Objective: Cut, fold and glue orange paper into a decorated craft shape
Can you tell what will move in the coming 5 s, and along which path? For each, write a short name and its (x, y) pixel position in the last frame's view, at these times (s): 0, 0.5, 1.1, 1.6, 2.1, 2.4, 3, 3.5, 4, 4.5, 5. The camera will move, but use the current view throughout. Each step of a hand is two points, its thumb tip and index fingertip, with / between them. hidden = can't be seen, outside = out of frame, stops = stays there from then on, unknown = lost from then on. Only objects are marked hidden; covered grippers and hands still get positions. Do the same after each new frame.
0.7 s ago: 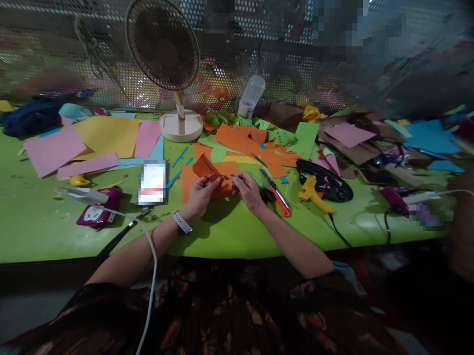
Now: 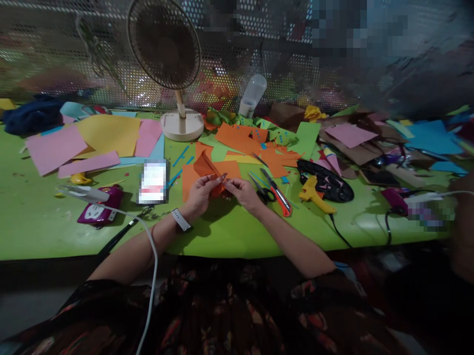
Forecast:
folded orange paper piece: (214, 174) (213, 173) (217, 178) (225, 177) (236, 177) (234, 192) (223, 178) (221, 181) (226, 182) (226, 182) (227, 172)
left hand: (222, 179)/(218, 179) (222, 179)/(217, 179) (210, 167)/(208, 168) (211, 169)/(211, 167) (213, 178)/(219, 170) (225, 179)/(229, 179) (213, 171)/(207, 162) (212, 167)/(216, 165) (218, 180)/(211, 188) (219, 181)/(211, 186) (215, 171)/(214, 164)
right hand: (223, 184)/(224, 190) (216, 194)/(221, 191) (229, 180)/(232, 182) (238, 174)/(238, 168) (249, 166)/(250, 163) (236, 177)/(237, 173) (248, 167)/(246, 169) (239, 180)/(246, 185) (236, 184)/(244, 189) (235, 183)/(243, 188) (243, 174)/(240, 164)

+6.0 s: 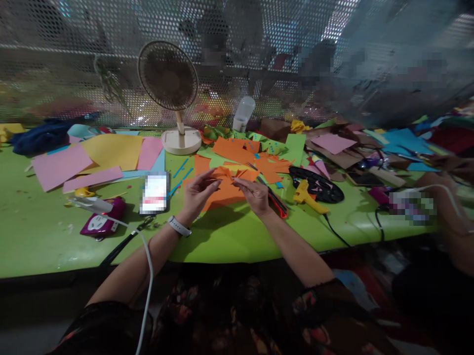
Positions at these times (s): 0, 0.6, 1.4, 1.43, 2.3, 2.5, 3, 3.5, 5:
folded orange paper piece: (226, 178) (223, 183) (233, 195) (233, 195) (232, 195) (231, 189) (229, 190) (230, 190) (224, 194)
left hand: (219, 184)/(217, 171) (192, 169)/(195, 157) (222, 182)/(217, 185) (221, 182)/(217, 185) (222, 186)/(222, 184) (219, 184)/(218, 182) (219, 183)/(218, 182) (218, 182)/(218, 183) (227, 192)/(227, 188)
right hand: (236, 185)/(232, 180) (239, 188)/(237, 186) (233, 198)/(234, 190) (233, 197)/(234, 190) (250, 171)/(239, 187) (258, 167)/(240, 179) (238, 182)/(239, 188) (240, 180)/(239, 185) (232, 193)/(232, 193)

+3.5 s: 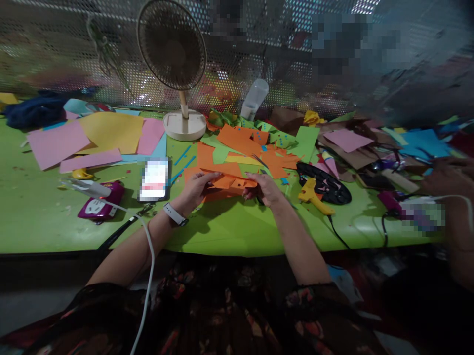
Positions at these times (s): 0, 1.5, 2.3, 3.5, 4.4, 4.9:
folded orange paper piece: (233, 182) (226, 186) (225, 177) (233, 185) (233, 171) (230, 162)
left hand: (221, 173)/(220, 175) (230, 185)/(230, 180) (220, 173)/(221, 173) (225, 180)/(222, 184) (215, 172)/(215, 164) (203, 165)/(203, 158)
right hand: (244, 174)/(243, 178) (235, 186)/(235, 186) (253, 172)/(241, 171) (248, 174)/(244, 169) (253, 179)/(246, 180) (255, 161)/(253, 155)

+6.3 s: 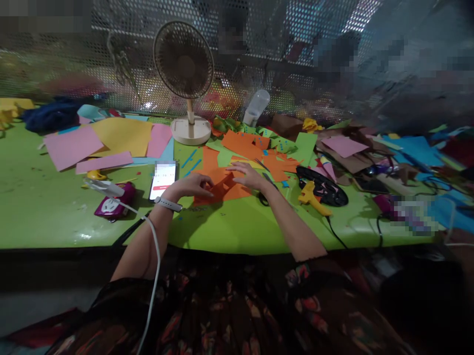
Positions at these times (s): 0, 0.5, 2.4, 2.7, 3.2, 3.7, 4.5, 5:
yellow hot glue gun: (312, 198) (312, 198) hidden (297, 180) (253, 180) (244, 188) (240, 190) (240, 190)
left hand: (214, 195)/(212, 190) (216, 181)/(211, 184) (218, 186)/(215, 185) (219, 185)/(213, 186) (220, 190)/(212, 187) (221, 191)/(213, 187) stops
right hand: (234, 180)/(228, 172) (238, 177)/(240, 178) unknown

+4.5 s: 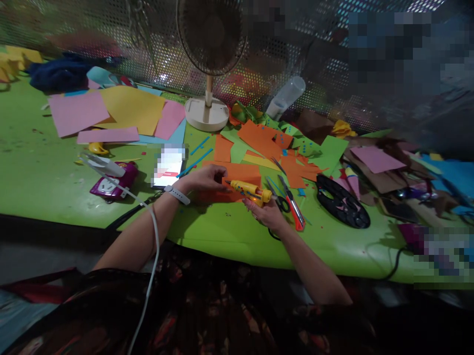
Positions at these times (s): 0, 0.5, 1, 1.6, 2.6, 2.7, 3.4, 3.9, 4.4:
folded orange paper piece: (230, 184) (230, 185) (230, 185) (230, 184) (236, 184) (236, 184) (240, 185) stops
yellow hot glue gun: (252, 191) (252, 191) (251, 191) (251, 191) (337, 209) (337, 209) (338, 214) stops
left hand: (231, 192)/(222, 184) (230, 192)/(220, 184) (229, 192)/(221, 184) (230, 193)/(220, 185) (218, 189)/(224, 177) (216, 188)/(224, 177) (183, 129)/(182, 125) (177, 130)/(175, 128) (183, 133)/(183, 130)
right hand: (242, 202)/(241, 194) (241, 202)/(241, 193) (241, 201)/(240, 193) (241, 201)/(240, 193) (331, 214)/(340, 211) (331, 215)/(339, 211) (226, 150)/(227, 150) (210, 141)/(209, 137) (213, 142)/(213, 142)

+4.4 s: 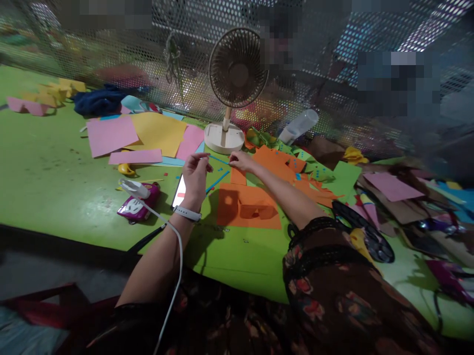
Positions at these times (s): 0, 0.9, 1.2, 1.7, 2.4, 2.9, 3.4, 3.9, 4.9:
thin blue paper strip: (219, 161) (276, 215) (268, 232) (272, 228) (287, 233) (280, 231) (277, 231) (276, 230) (273, 231)
black-handled scissors: (300, 230) (300, 230) (295, 224) (300, 230) (302, 263) (295, 262) (291, 260) (287, 258) (287, 258)
left hand: (208, 159)/(209, 157) (263, 218)/(259, 219) (265, 235)/(259, 235) (269, 225)/(264, 227) (279, 231)/(277, 227) (272, 230)/(273, 226) (270, 234)/(269, 230) (270, 235)/(268, 233) (267, 232)/(267, 235)
right hand: (229, 164)/(229, 163) (280, 211)/(279, 206) (297, 233)/(301, 231) (299, 242)/(304, 238) (293, 265)/(296, 265) (285, 262)/(290, 263) (281, 266)/(289, 266) stops

